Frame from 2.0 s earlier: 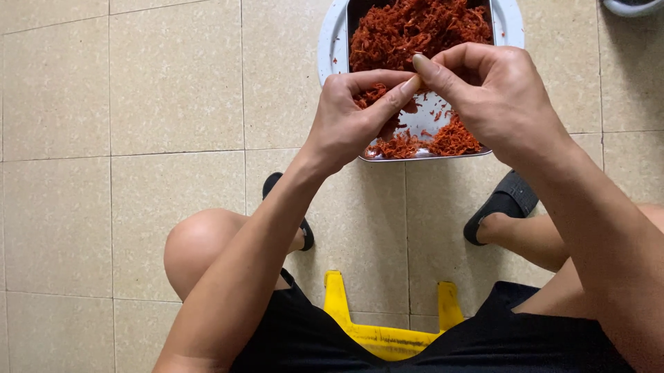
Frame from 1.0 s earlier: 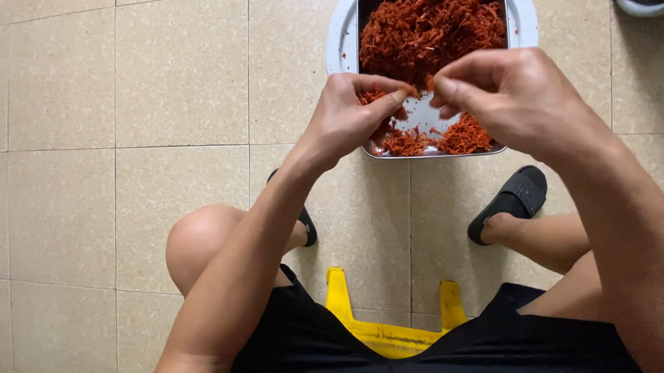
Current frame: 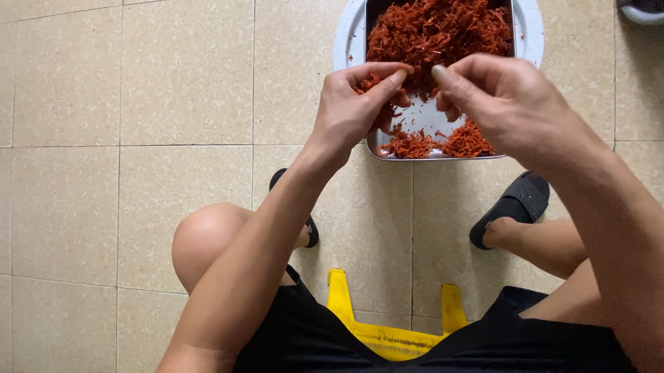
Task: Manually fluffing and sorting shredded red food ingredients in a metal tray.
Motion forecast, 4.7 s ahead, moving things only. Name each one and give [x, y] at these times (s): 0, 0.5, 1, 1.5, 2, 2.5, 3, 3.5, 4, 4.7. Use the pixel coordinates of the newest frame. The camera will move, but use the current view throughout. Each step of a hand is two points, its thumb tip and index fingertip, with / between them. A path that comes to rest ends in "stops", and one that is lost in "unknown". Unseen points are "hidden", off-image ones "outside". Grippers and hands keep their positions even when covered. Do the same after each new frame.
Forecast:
handful of shredded red food: [373, 87] [379, 85] [383, 86] [382, 84] [387, 97] [381, 91] [381, 91] [383, 98] [383, 100] [394, 121]
left hand: [401, 74]/[409, 67] [402, 72]/[414, 54] [410, 76]/[422, 60] [414, 78]/[425, 57] [420, 93]/[428, 87] [412, 85]/[424, 76] [412, 86]/[420, 75] [415, 93]/[423, 89] [411, 99]/[420, 97] [413, 133]/[399, 137]
right hand: [440, 82]/[435, 94] [427, 83]/[423, 89] [419, 93]/[419, 91] [421, 86]/[420, 92] [432, 73]/[431, 87] [447, 67]/[441, 73] [450, 70]/[445, 76] [431, 81]/[436, 74] [445, 90]/[441, 84] [446, 116]/[440, 108]

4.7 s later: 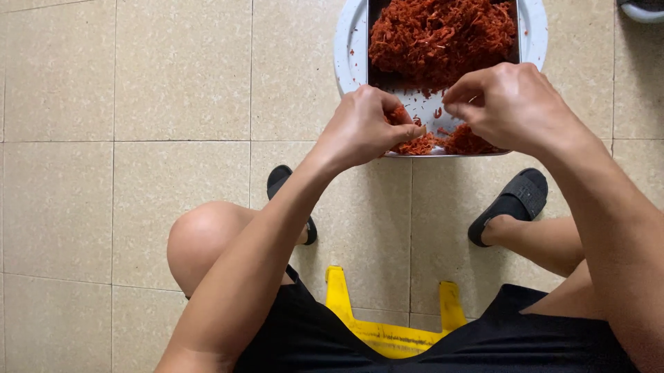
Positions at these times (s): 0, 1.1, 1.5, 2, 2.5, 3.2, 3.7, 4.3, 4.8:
handful of shredded red food: [399, 116] [390, 97] [392, 95] [388, 114] [402, 109] [399, 108] [395, 110] [403, 111] [403, 112]
left hand: [419, 129]/[404, 132] [424, 91]/[425, 85] [419, 88]/[423, 80] [408, 73]/[424, 89] [416, 66]/[418, 106] [412, 62]/[413, 107] [404, 56]/[405, 106] [410, 60]/[417, 113] [408, 59]/[413, 115]
right hand: [452, 112]/[446, 104] [438, 94]/[438, 84] [441, 91]/[439, 85] [448, 98]/[457, 90] [437, 87]/[438, 73] [446, 75]/[443, 73] [456, 66]/[454, 76] [435, 84]/[435, 82] [433, 85]/[434, 84]

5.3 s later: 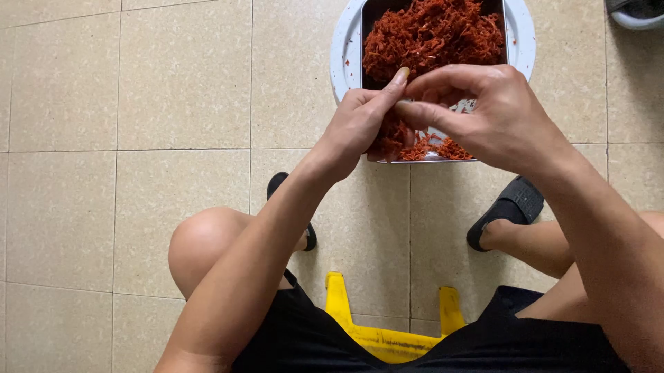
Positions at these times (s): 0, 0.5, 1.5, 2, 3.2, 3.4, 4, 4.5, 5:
handful of shredded red food: [392, 128] [388, 120] [374, 103] [375, 106] [377, 105] [377, 104] [373, 102] [374, 102] [379, 105]
left hand: [399, 73]/[414, 126] [383, 62]/[414, 95] [399, 81]/[408, 81] [407, 98]/[413, 91] [407, 93]/[413, 88] [406, 92]/[415, 90] [403, 91]/[410, 88] [400, 81]/[407, 77] [402, 80]/[414, 78]
right hand: [414, 110]/[412, 93] [407, 115]/[408, 101] [425, 84]/[426, 83] [420, 88]/[425, 86] [422, 87]/[423, 81] [421, 83]/[426, 87] [423, 79]/[426, 83] [419, 83]/[419, 82] [418, 76]/[414, 79]

